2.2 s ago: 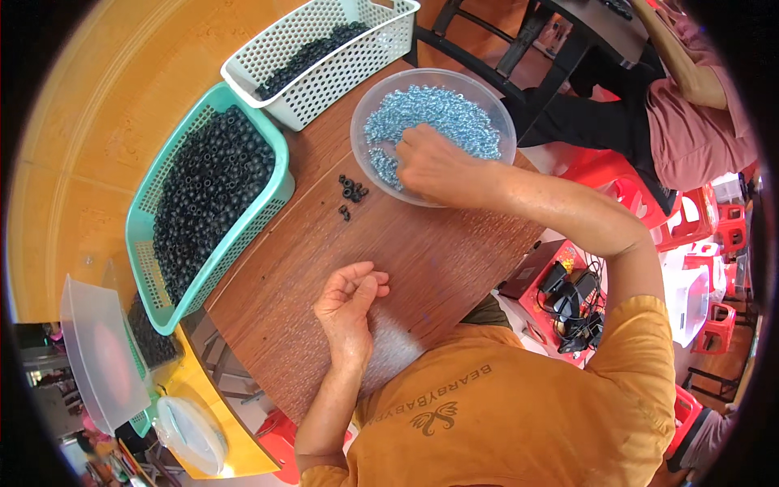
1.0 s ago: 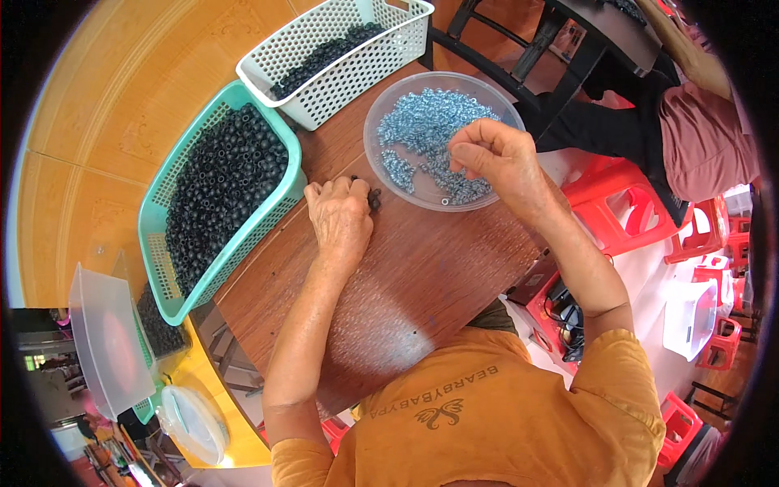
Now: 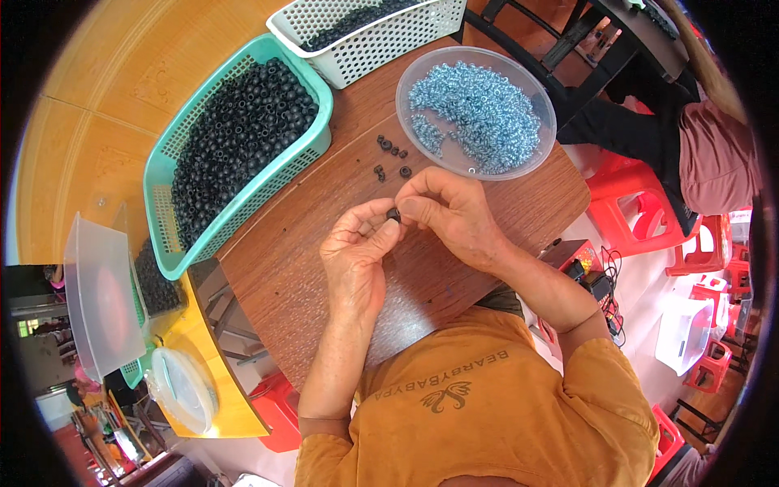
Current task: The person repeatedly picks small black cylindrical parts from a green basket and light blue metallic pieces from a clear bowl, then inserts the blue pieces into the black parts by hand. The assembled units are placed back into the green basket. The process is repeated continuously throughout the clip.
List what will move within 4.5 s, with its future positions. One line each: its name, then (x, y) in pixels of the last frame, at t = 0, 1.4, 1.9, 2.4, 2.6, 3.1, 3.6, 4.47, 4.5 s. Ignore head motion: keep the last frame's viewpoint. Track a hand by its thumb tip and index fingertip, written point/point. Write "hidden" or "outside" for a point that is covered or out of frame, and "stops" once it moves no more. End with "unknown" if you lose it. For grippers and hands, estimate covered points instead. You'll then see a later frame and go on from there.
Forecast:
black round cap: (393, 214) (375, 245) (375, 244) (372, 245) (374, 245) (386, 247) (391, 245) (401, 252) (401, 252)
small black cylindrical insert: (379, 169) (379, 169) hidden hidden hidden (398, 234) (398, 243) hidden hidden
left hand: (391, 221)/(387, 203) (370, 250)/(362, 241) (367, 248)/(362, 240) (367, 248)/(362, 242) (368, 249)/(363, 242) (377, 251)/(371, 242) (385, 252)/(378, 240) (396, 256)/(393, 245) (395, 255)/(392, 245)
right hand: (406, 205)/(404, 208) (391, 189)/(397, 183) (394, 196)/(396, 190) (403, 214)/(405, 210) (404, 213)/(407, 210) (404, 227)/(401, 226) (407, 242)/(402, 237) (417, 252)/(412, 241) (417, 253)/(412, 241)

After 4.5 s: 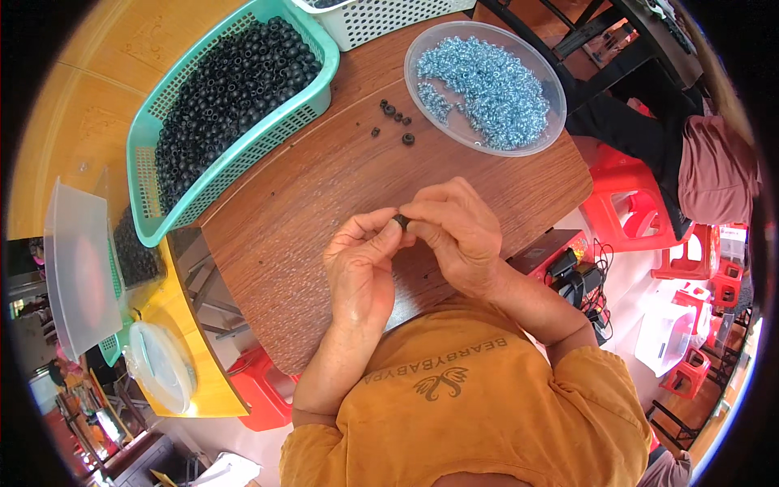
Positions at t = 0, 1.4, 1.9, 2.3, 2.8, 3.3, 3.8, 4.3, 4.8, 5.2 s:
black round cap: (400, 222) (438, 45) hidden hidden hidden hidden hidden hidden hidden hidden
black round cap: (408, 139) hidden (397, 153) (400, 179) (399, 190) (398, 199) stops
left hand: (394, 225)/(390, 214) (404, 153)/(411, 138) (395, 155)/(390, 146) (386, 177)/(381, 158) (388, 203)/(383, 188) (392, 201)/(386, 193) stops
right hand: (418, 224)/(415, 210) (445, 58)/(444, 38) (393, 3)/outside (413, 189)/(410, 171) (414, 217)/(414, 189) (481, 126)/(469, 107) (483, 107)/(467, 97) (490, 120)/(471, 113) (483, 123)/(462, 105) (472, 118)/(460, 109)

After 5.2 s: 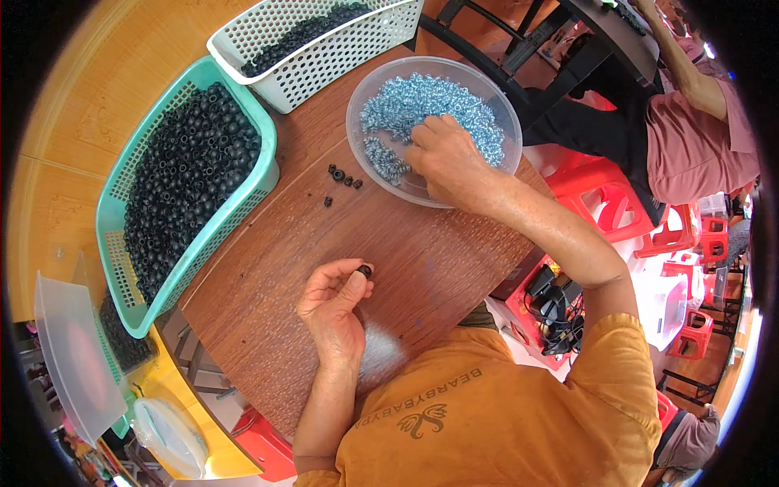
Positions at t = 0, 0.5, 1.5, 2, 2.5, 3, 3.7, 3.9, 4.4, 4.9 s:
black round cap: (364, 270) (365, 270) (363, 263) (358, 262) (351, 286) (358, 294) (354, 298) (347, 294) (339, 283) (346, 285)
small black cylindrical insert: (327, 201) (327, 201) (327, 201) (327, 201) (327, 201) (327, 201) (327, 201) (327, 201) (338, 236) (351, 274)
light blue metallic piece: hidden hidden hidden hidden (379, 275) (363, 293) hidden hidden hidden hidden
left hand: (358, 272)/(352, 264) (359, 271)/(355, 263) (358, 266)/(352, 258) (353, 265)/(348, 257) (345, 290)/(340, 278) (357, 301)/(347, 287) (350, 300)/(347, 286) (343, 297)/(341, 285) (332, 288)/(329, 278) (339, 292)/(335, 275)
right hand: (425, 165)/(410, 158) (431, 170)/(428, 165) (391, 277)/(386, 270) (397, 292)/(396, 286) (388, 280)/(393, 271) (374, 297)/(373, 288) (374, 300)/(364, 296) (372, 299)/(360, 294) (342, 198)/(328, 193) (368, 275)/(366, 268)

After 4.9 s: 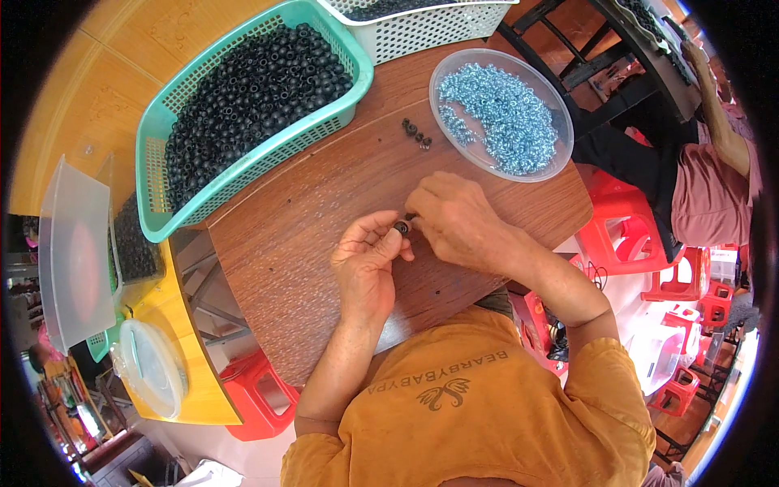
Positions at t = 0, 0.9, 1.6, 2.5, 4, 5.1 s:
black round cap: (400, 228) (413, 235) (423, 240) (422, 238) (432, 64) hidden
black round cap: (411, 129) (411, 129) (411, 129) (411, 129) (411, 129) (400, 160)
small black cylindrical insert: (409, 217) (428, 232) (430, 238) hidden hidden hidden
left hand: (392, 232)/(391, 217) (404, 239)/(404, 224) (417, 244)/(414, 230) (410, 242)/(408, 233) (390, 227)/(390, 217) (397, 167)/(400, 153)
right hand: (423, 223)/(424, 214) (435, 238)/(433, 224) (436, 239)/(435, 229) (433, 246)/(436, 225) (435, 79)/(437, 63) (467, 124)/(464, 118)

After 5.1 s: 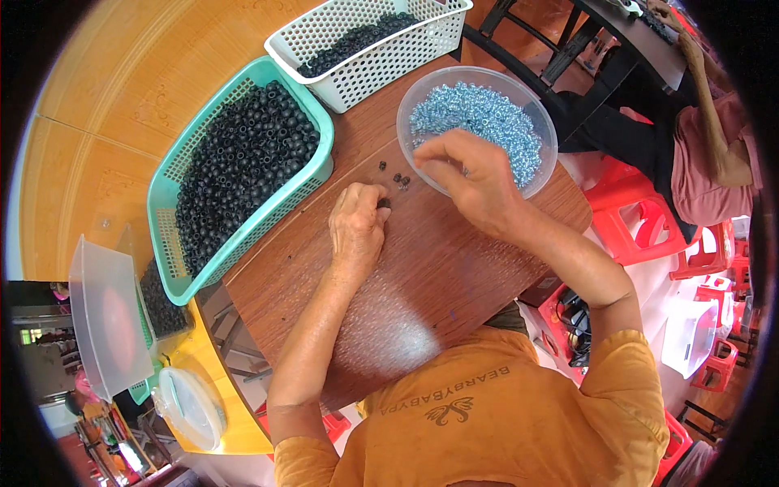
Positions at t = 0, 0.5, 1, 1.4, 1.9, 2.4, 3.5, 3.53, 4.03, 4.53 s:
black round cap: (383, 203) (384, 240) (382, 259) (382, 269) (381, 272) (381, 269) (376, 269) stops
light blue metallic piece: hidden (399, 237) (388, 254) hidden hidden hidden hidden hidden hidden hidden
left hand: (383, 210)/(382, 197) (378, 242)/(376, 231) (376, 261)/(375, 247) (378, 268)/(378, 260) (378, 271)/(376, 266) (376, 268)/(375, 262) (376, 269)/(374, 263) (375, 269)/(373, 263) (370, 268)/(367, 260) (371, 268)/(368, 259)
right hand: (430, 163)/(426, 158) (410, 241)/(407, 230) (407, 261)/(399, 251) (403, 269)/(397, 260) (424, 213)/(419, 207) (408, 205)/(409, 199) (385, 267)/(399, 272) (385, 266)/(400, 270) (387, 189)/(385, 174) (388, 217)/(386, 204)

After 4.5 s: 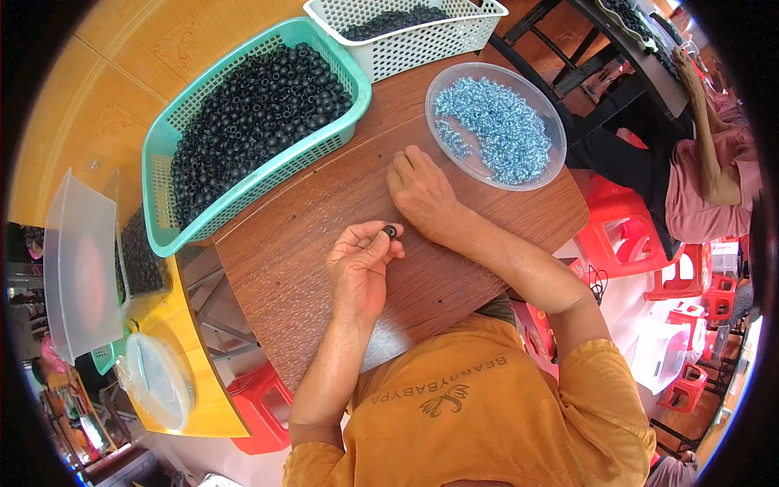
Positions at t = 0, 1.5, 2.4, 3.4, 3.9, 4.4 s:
black round cap: (389, 231) (398, 240) (404, 241) (408, 240) stops
left hand: (382, 235)/(380, 226) (388, 241)/(385, 233) (392, 244)/(392, 232) (401, 245)/(397, 235) stops
right hand: (400, 190)/(400, 177) (421, 240)/(418, 229) (433, 243)/(426, 227) stops

